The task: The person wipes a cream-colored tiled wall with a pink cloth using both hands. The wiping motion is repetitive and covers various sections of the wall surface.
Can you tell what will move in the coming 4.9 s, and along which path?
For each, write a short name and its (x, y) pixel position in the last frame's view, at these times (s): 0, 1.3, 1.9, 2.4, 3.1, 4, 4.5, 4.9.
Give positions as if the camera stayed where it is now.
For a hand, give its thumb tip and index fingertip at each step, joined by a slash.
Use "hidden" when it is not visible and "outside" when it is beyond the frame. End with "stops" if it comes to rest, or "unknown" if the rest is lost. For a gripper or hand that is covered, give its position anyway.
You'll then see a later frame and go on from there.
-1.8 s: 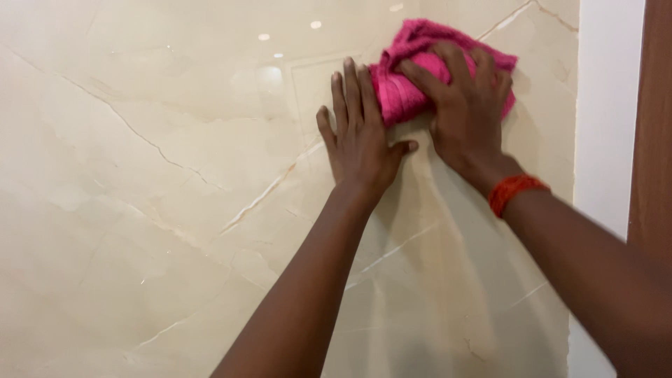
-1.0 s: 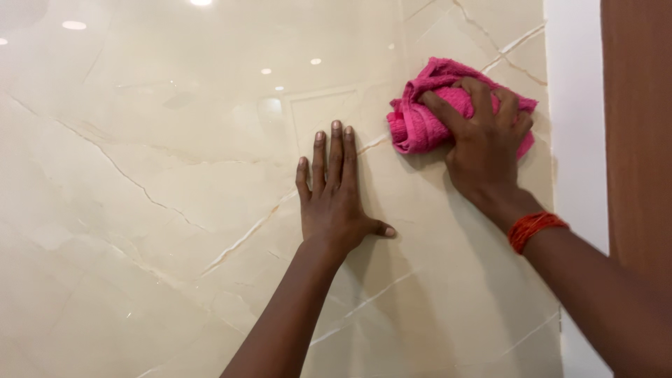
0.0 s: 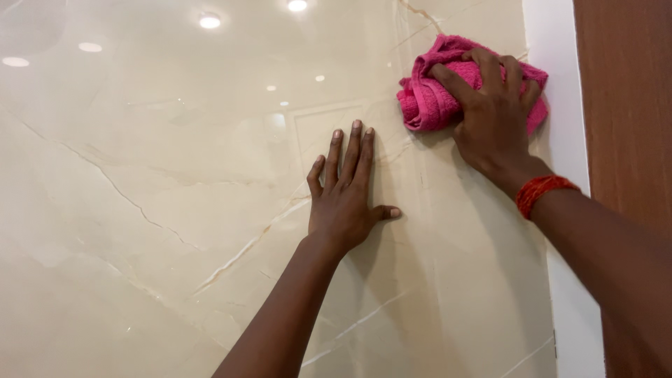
pink cloth: (467, 84) (471, 334) outside outside outside outside outside (344, 338)
left hand: (402, 217)/(368, 132) outside outside outside outside (311, 377)/outside outside (310, 328)/(312, 346)
right hand: (474, 114)/(437, 73) (479, 376)/(459, 326) outside outside outside outside outside (344, 336)/(360, 341)

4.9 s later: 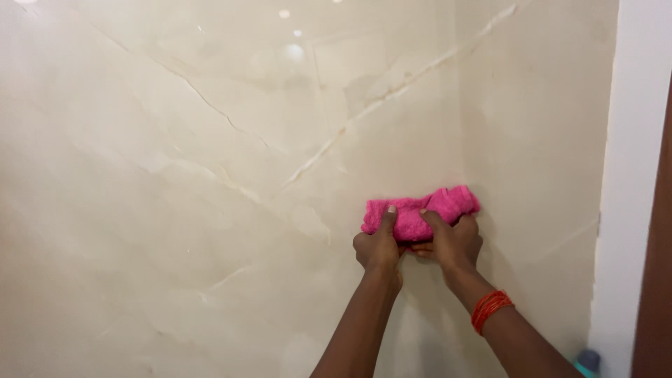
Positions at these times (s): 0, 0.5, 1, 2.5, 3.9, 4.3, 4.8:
pink cloth: (420, 214) (416, 112) (412, 35) outside outside outside outside
left hand: (391, 207)/(389, 226) (386, 103)/(380, 129) (377, 17)/(375, 54) outside outside outside outside
right hand: (423, 210)/(433, 216) (421, 101)/(434, 117) (417, 17)/(430, 36) outside outside outside outside

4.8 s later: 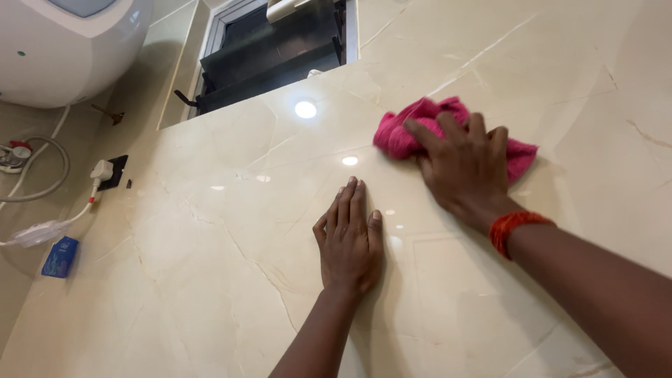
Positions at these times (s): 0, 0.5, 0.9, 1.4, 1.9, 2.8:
pink cloth: (446, 136) (410, 239) (415, 157) (377, 242) (373, 212) (327, 280)
left hand: (375, 215)/(358, 184) (333, 256)/(327, 217) (328, 256)/(317, 223) (304, 268)/(292, 237) (288, 284)/(284, 250) (287, 322)/(256, 270)
right hand: (420, 158)/(413, 122) (386, 267)/(370, 229) (400, 177)/(381, 148) (355, 267)/(340, 233) (347, 232)/(338, 209) (309, 302)/(289, 264)

